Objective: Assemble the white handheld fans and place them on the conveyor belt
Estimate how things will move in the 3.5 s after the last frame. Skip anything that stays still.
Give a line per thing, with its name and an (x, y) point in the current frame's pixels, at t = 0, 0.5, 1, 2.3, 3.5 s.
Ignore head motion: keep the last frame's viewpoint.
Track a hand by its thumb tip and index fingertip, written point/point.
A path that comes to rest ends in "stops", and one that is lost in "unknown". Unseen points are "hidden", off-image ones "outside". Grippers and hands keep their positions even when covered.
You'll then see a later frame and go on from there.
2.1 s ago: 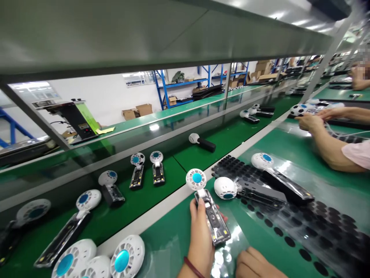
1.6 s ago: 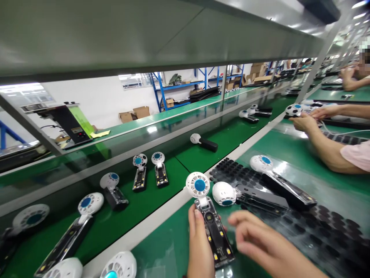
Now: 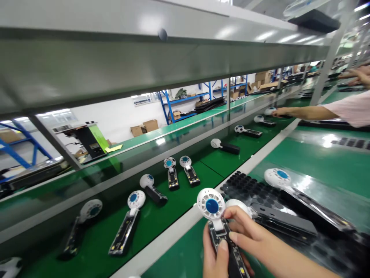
white fan with black handle: (220, 232) (137, 201) (126, 208) (196, 166) (196, 166)
soccer-pattern fan with black handle: (172, 172) (172, 172) (178, 166) (214, 262) (214, 249)
left hand: (220, 232)/(208, 222) (142, 200)/(140, 198) (137, 200)/(134, 194) (200, 228)/(204, 223) (206, 235)/(205, 222)
right hand: (227, 234)/(223, 224) (211, 214)/(202, 207) (177, 176)/(178, 173) outside (230, 252)/(228, 259)

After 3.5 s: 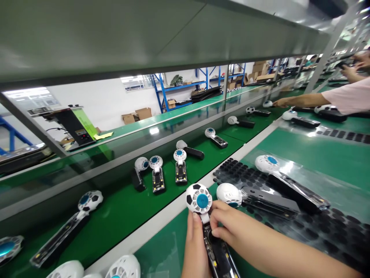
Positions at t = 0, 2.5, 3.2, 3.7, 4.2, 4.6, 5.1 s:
soccer-pattern fan with black handle: (209, 228) (151, 167) (159, 171) stops
white fan with black handle: (190, 150) (219, 167) (193, 213) (198, 217) (203, 218) (207, 219) (206, 218)
white fan with black handle: (180, 165) (180, 165) (230, 151) (250, 171) stops
left hand: (198, 216)/(197, 205) (165, 160)/(158, 160) (184, 195)/(189, 194) (188, 198)/(189, 195) (193, 201)/(189, 193) (197, 203)/(191, 196) (197, 203)/(191, 196)
right hand: (220, 230)/(218, 236) (229, 184)/(217, 174) (235, 163)/(230, 158) unknown

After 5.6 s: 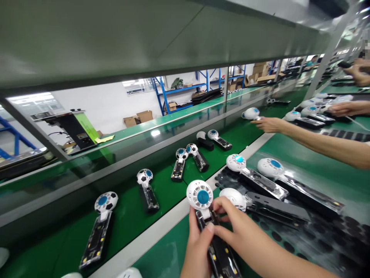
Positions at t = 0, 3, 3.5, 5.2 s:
white fan with black handle: (209, 225) (178, 173) stops
soccer-pattern fan with black handle: (180, 164) (212, 247) (214, 243) (192, 216)
left hand: (209, 220)/(195, 204) (195, 213)/(209, 218) (198, 216)/(203, 208) (191, 225)/(186, 204)

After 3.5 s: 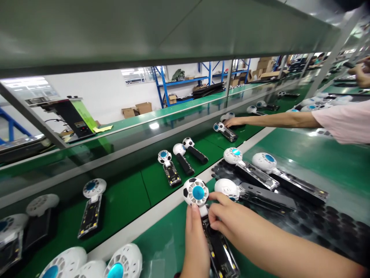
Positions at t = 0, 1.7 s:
soccer-pattern fan with black handle: (207, 224) (188, 200)
left hand: (193, 201)/(198, 195) (187, 207)/(183, 191)
right hand: (219, 221)/(214, 229) (202, 151)/(204, 146)

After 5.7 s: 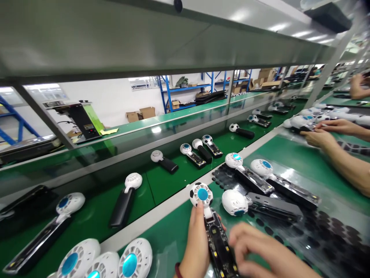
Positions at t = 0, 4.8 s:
left hand: (199, 202)/(213, 210) (174, 181)/(180, 180)
right hand: (233, 252)/(238, 264) (212, 204)/(204, 206)

